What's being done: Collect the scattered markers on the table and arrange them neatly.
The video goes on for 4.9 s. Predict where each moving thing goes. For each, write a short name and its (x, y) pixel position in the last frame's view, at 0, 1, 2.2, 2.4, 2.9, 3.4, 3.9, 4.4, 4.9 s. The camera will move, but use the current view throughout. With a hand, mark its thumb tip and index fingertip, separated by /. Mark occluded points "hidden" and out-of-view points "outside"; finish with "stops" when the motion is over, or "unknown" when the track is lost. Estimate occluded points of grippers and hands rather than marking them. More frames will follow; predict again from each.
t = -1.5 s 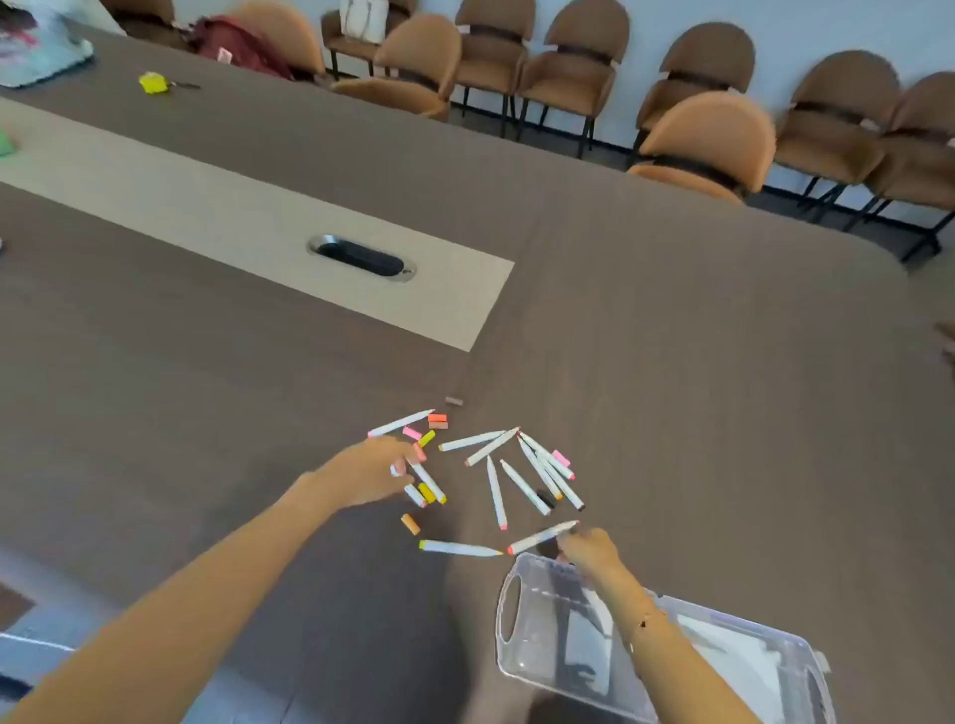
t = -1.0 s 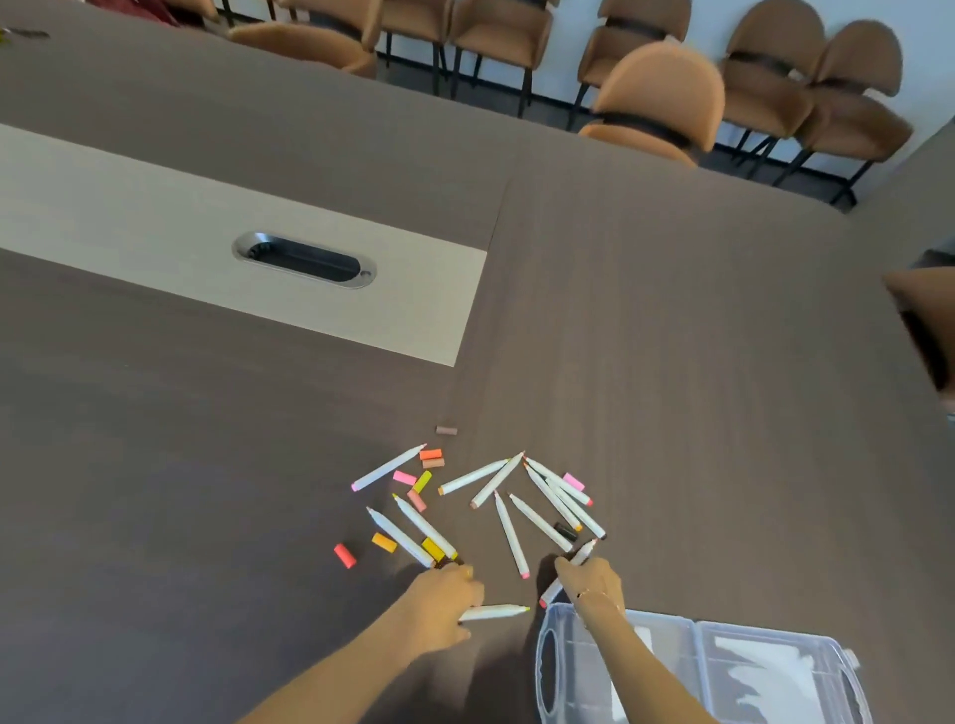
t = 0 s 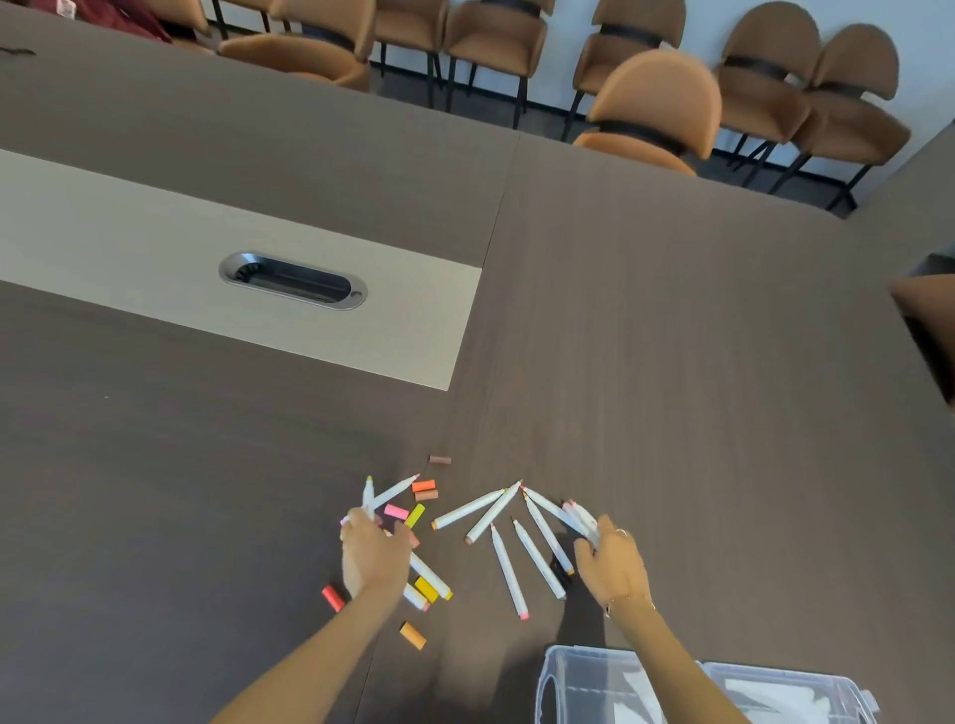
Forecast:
bunch of white markers, yellow and green tips: (367, 505) (366, 483) (374, 510) (390, 525) (423, 483) (470, 477) (461, 466) (465, 445) (486, 467)
bunch of white markers, red and pink tips: (586, 524) (552, 500) (545, 526) (535, 540) (520, 561) (510, 565) (524, 501) stops
white marker with pink end: (388, 496) (402, 479) hidden hidden hidden hidden hidden hidden hidden
white marker with yellow end: (427, 573) (427, 573) (427, 573) (424, 573) (431, 538) hidden hidden hidden hidden
left hand: (396, 524)/(381, 526) (373, 486)/(372, 497) (388, 521)/(376, 532) (409, 536)/(392, 553) (429, 486)/(414, 501) (472, 494)/(457, 485) (463, 485)/(450, 486) (481, 450)/(475, 460) (497, 478)/(498, 471)
right hand: (581, 537)/(589, 530) (556, 509)/(566, 510) (537, 533)/(552, 517) (533, 546)/(547, 538) (510, 567)/(527, 560) (504, 576)/(518, 574) (506, 501)/(520, 511) (507, 498)/(518, 490) (505, 487)/(515, 474)

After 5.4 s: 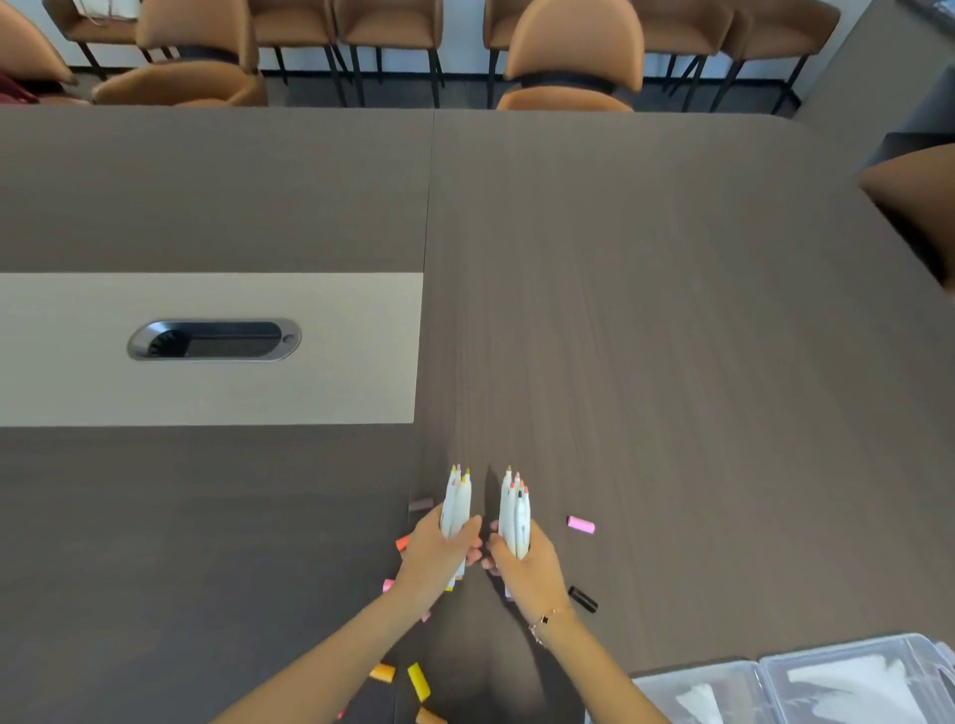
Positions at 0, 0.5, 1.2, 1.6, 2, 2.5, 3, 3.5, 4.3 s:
bunch of white markers, yellow and green tips: (455, 515) (456, 682) (463, 663) (464, 670) (459, 649) (459, 640) (463, 633) (463, 639) (453, 666)
bunch of white markers, red and pink tips: (515, 521) (514, 672) (519, 656) (518, 660) (515, 646) (523, 643) (529, 639) (522, 636) (526, 643)
left hand: (475, 520)/(472, 532) (485, 690)/(482, 697) (478, 663)/(452, 644) outside/(472, 646) outside/(487, 650) outside/(496, 639) (498, 700)/(494, 623) (509, 722)/(507, 628) outside
right hand: (494, 536)/(490, 531) (485, 706)/(495, 686) (513, 670)/(538, 633) (518, 723)/(514, 624) outside/(513, 635) (509, 697)/(526, 620) (527, 696)/(529, 619) (522, 723)/(520, 622) (581, 607)/(578, 573)

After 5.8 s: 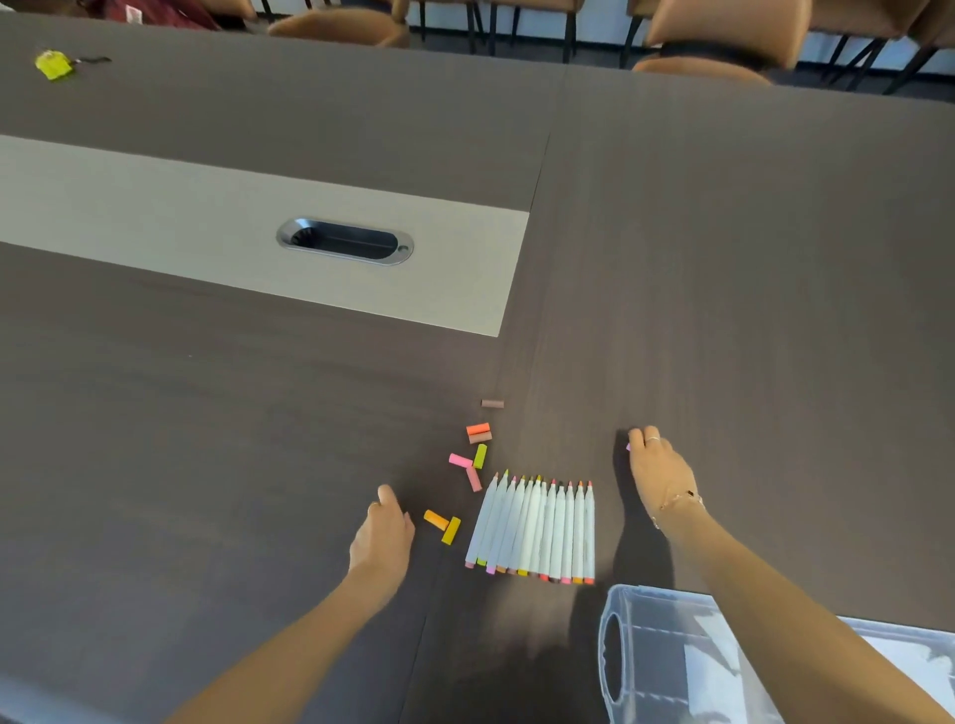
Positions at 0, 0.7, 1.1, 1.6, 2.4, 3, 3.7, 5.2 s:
light pink marker cap: (630, 446) (537, 421) hidden hidden hidden hidden hidden hidden
amber marker cap: (436, 519) (436, 519) (440, 513) (420, 484) hidden hidden hidden hidden
bright pink marker cap: (460, 461) (460, 461) (460, 461) (460, 461) (460, 461) (460, 461) (452, 459) (538, 436)
lime green marker cap: (480, 455) (480, 455) (480, 455) (480, 455) (480, 455) (497, 424) hidden (572, 451)
bright orange marker cap: (477, 428) (477, 428) (477, 428) (477, 428) (477, 428) (477, 428) hidden (555, 437)
left hand: (402, 511)/(391, 512) (411, 519)/(428, 488) (437, 514)/(436, 499) (420, 480)/(414, 481) (445, 515)/(434, 497) (413, 506)/(417, 488) (419, 464)/(430, 425) (542, 430)/(541, 416)
right hand: (643, 476)/(637, 435) (545, 431)/(538, 424) (493, 433)/(500, 428) (461, 465)/(471, 460) (481, 444)/(483, 441) (489, 419)/(504, 419) (498, 433)/(492, 421) (551, 445)/(544, 407)

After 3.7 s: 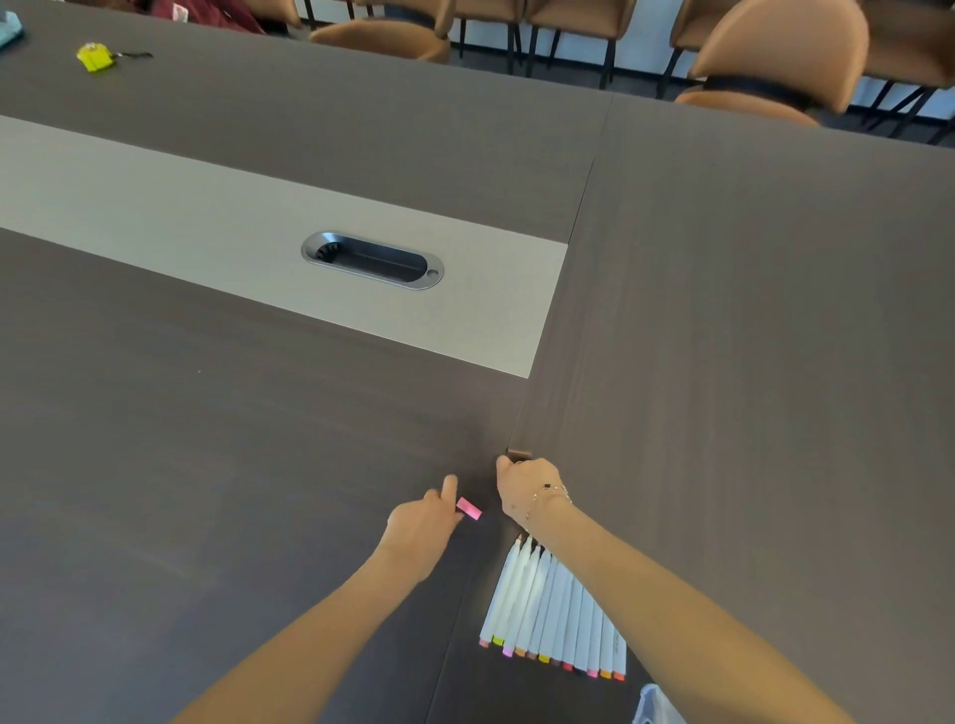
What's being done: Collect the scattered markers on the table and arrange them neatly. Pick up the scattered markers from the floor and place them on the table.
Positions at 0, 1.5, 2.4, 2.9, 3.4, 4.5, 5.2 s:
bright pink marker cap: (469, 509) (566, 493) (578, 495) (578, 495) (578, 495) hidden hidden
left hand: (434, 516)/(449, 471) (572, 490)/(570, 472) (566, 512)/(584, 443) (545, 512)/(543, 466) (559, 505)/(554, 460) outside outside
right hand: (523, 487)/(515, 471) (582, 508)/(576, 463) (612, 534)/(614, 477) (621, 531)/(620, 485) (623, 527)/(622, 489) outside outside

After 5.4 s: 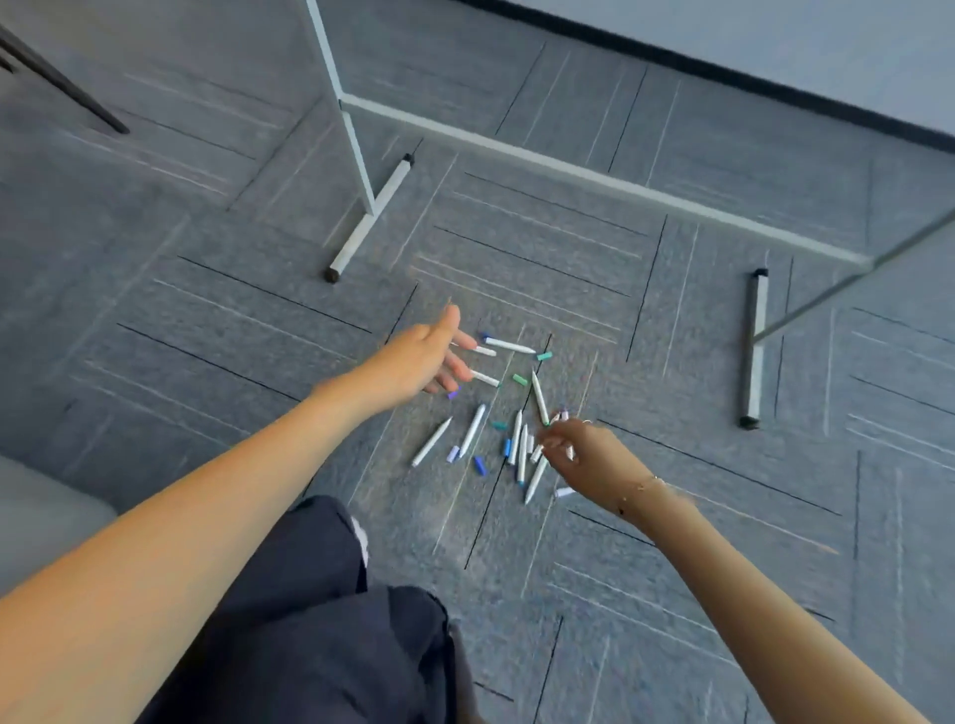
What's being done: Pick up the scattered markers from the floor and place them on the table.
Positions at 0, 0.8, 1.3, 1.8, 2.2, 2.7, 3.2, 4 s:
bunch of white markers, blue ends: (431, 442) (433, 441) (439, 437) (464, 412) (471, 417) (458, 402) (470, 427) (505, 413)
bunch of white markers, purple and green ends: (601, 534) (586, 493) (586, 504) (541, 502) (543, 499) (553, 484) (592, 426) (602, 417)
left hand: (454, 306)/(478, 348) (444, 420)/(434, 418) (438, 442)/(434, 437) (456, 415)/(459, 414) (474, 428)/(466, 425) (469, 406)/(461, 411) (460, 423)/(472, 417) (514, 422)/(506, 424)
right hand: (551, 446)/(539, 443) (587, 481)/(582, 497) (575, 490)/(576, 501) (546, 508)/(530, 488) (547, 514)/(534, 488) (552, 498)/(547, 471) (582, 421)/(583, 431) (586, 423)/(592, 416)

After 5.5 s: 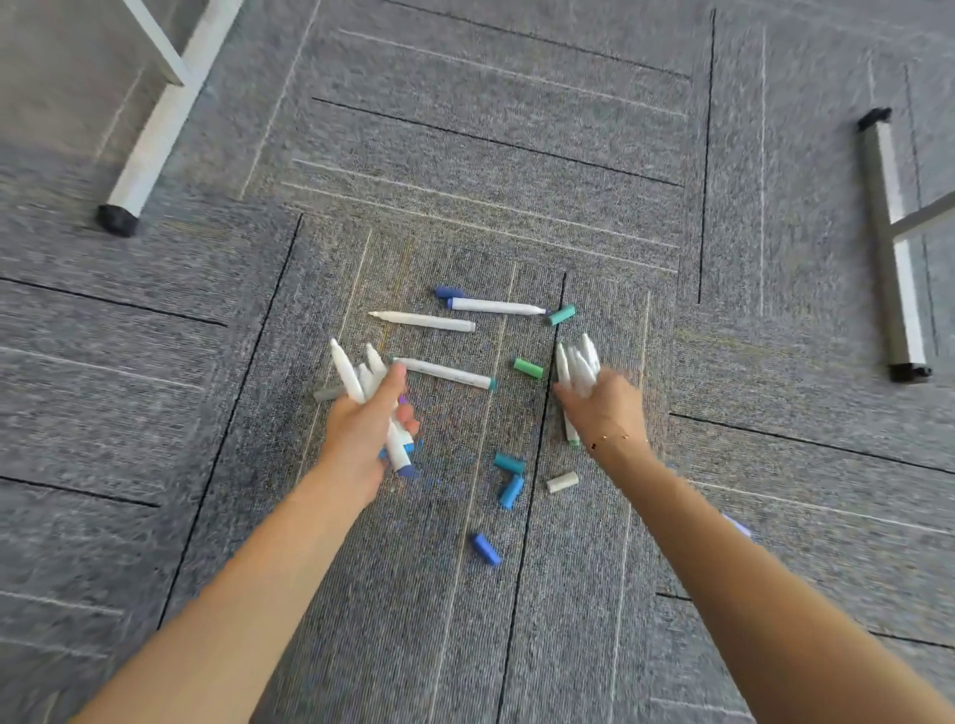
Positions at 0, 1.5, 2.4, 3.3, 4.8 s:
bunch of white markers, blue ends: (373, 403) (380, 295) (381, 297) hidden hidden
bunch of white markers, purple and green ends: (577, 376) (528, 289) (512, 326) hidden hidden
white marker with dark blue end: (495, 306) (478, 321) hidden hidden hidden
left hand: (402, 364)/(401, 379) (408, 292)/(396, 303) (407, 290)/(401, 289) unknown
right hand: (561, 382)/(578, 386) (497, 285)/(500, 304) (483, 324)/(479, 336) unknown

